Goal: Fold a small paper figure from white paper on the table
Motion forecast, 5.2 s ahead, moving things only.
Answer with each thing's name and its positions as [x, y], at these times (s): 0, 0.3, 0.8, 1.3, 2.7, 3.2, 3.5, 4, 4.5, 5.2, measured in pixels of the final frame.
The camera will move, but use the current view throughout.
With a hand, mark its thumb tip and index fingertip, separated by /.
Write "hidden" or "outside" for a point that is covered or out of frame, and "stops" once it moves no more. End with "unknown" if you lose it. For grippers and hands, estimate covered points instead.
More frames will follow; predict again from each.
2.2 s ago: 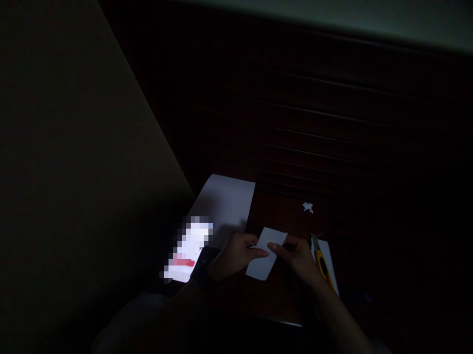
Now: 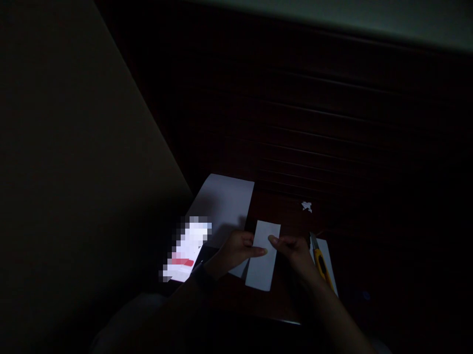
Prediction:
folded white paper piece: [262, 256] [263, 246] [268, 245] [268, 254] [257, 261] [253, 253] [252, 253] [249, 252] [247, 250] [246, 248]
left hand: [266, 252]/[265, 248] [262, 242]/[262, 242] [254, 241]/[265, 238] [268, 252]/[265, 253] [259, 238]/[263, 244] [254, 236]/[255, 242] [254, 235]/[255, 240] [251, 234]/[252, 240] unknown
right hand: [275, 240]/[271, 247] [276, 242]/[273, 239] [280, 249]/[279, 245] [281, 238]/[280, 238] [274, 242]/[272, 253] [272, 248]/[267, 244] [270, 250]/[265, 252] [269, 251]/[265, 254] [269, 250]/[267, 256] [268, 259]/[269, 258]

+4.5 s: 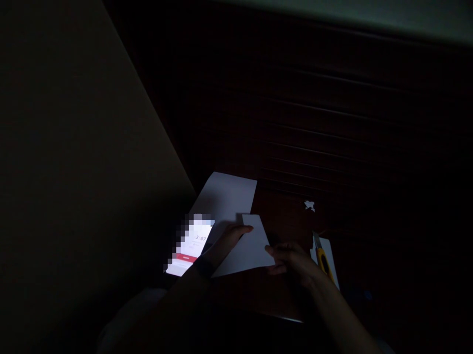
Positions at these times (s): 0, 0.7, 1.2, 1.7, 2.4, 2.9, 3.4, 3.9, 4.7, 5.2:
folded white paper piece: [249, 248] [249, 245] [256, 252] [259, 249] [271, 280] [269, 275] [266, 270] [267, 274] [269, 255] [269, 271]
right hand: [271, 248]/[269, 254] [269, 257]/[271, 255] [274, 250]/[270, 244] [275, 240]/[274, 247] [271, 259]/[270, 265] [275, 255]/[273, 259] [292, 254]/[287, 256] [271, 251]/[265, 257] [281, 232]/[282, 242] [275, 241]/[275, 248]

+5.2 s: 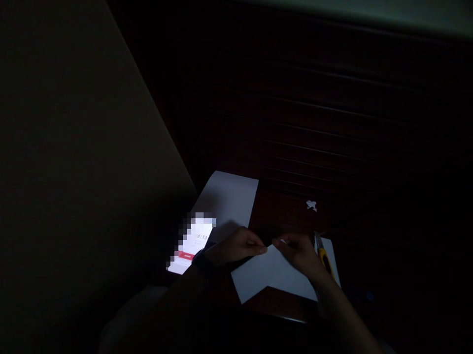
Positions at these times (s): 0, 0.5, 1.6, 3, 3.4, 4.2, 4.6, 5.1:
folded white paper piece: [271, 270] [278, 255] [270, 252] [282, 269] [280, 277] [259, 231] [256, 235] [256, 271]
left hand: [266, 249]/[266, 255] [263, 243]/[266, 246] [263, 236]/[259, 245] [265, 247]/[266, 250] [268, 253]/[268, 257] [242, 221]/[243, 226] [236, 234]/[239, 234] [228, 272]/[226, 278]
right hand: [277, 240]/[276, 248] [290, 231]/[290, 237] [284, 232]/[282, 236] [283, 249]/[280, 252] [280, 256]/[276, 262] [305, 244]/[303, 253] [295, 265]/[300, 268] [319, 270]/[327, 270]

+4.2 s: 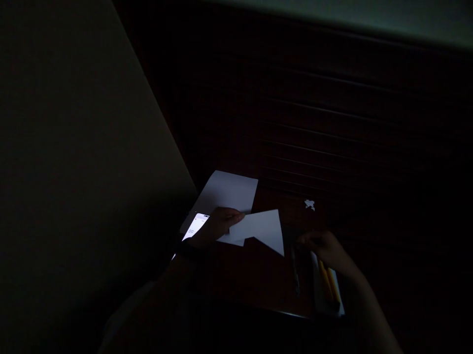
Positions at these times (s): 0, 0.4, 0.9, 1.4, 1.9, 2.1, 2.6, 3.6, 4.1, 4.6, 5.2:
folded white paper piece: [259, 227] [256, 231] [256, 264] [250, 279] [248, 284] [250, 282] [255, 283] [260, 282] [248, 294] [233, 270] [235, 292]
yellow utility knife: [328, 280] [328, 280] [328, 280] outside outside outside outside outside outside outside outside
left hand: [243, 217]/[244, 223] [237, 230]/[240, 230] [230, 265]/[228, 272] [217, 294]/[223, 291] [218, 303]/[223, 300] [219, 302]/[225, 299] [227, 306]/[231, 303] [241, 302]/[241, 289] [246, 305]/[247, 291] [244, 284]/[243, 277] [251, 307]/[256, 289]
right hand: [303, 240]/[301, 249] [293, 261]/[298, 264] [316, 264]/[324, 265] [327, 295]/[337, 291] [334, 304]/[338, 300] [299, 335]/[303, 316] [280, 337]/[284, 323] outside/[279, 326] [290, 351]/[281, 322] [297, 332]/[290, 308] [296, 322]/[289, 302]

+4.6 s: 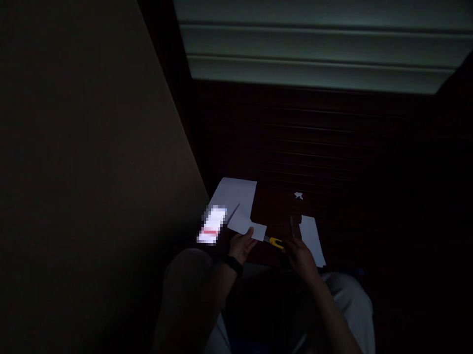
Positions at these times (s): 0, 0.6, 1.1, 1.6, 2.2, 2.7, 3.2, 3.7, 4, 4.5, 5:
folded white paper piece: [245, 224] [248, 230] [246, 236] [244, 237] [243, 238] [244, 238] [245, 238] [244, 239] [244, 240] hidden hidden
yellow utility knife: [278, 244] [278, 244] [274, 248] [271, 250] [271, 252] [274, 256] [272, 256] [270, 255] stops
left hand: [253, 229]/[252, 229] [257, 234]/[260, 228] [259, 240]/[262, 228] stops
right hand: [286, 250]/[281, 239] [286, 249]/[281, 240] [281, 253]/[275, 244] [273, 254]/[267, 243] [273, 255]/[266, 244] [279, 262]/[269, 249] [278, 261]/[269, 249] [271, 258]/[268, 250] [270, 259]/[268, 251] [271, 258]/[266, 251] [273, 263]/[268, 253]

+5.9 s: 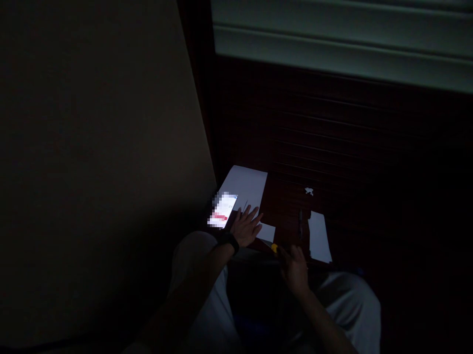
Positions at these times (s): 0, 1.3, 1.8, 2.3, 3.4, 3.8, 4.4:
folded white paper piece: hidden [256, 223] [262, 227] [265, 223] [268, 229] [264, 229] [261, 229]
yellow utility knife: [279, 251] [292, 238] [281, 243] [280, 247] [287, 246] [286, 246] [283, 246]
right hand: [284, 258]/[277, 246] [294, 245]/[296, 235] [284, 248]/[283, 238] [283, 251]/[280, 240] [287, 248]/[281, 238] [284, 248]/[280, 239] [286, 251]/[279, 240]

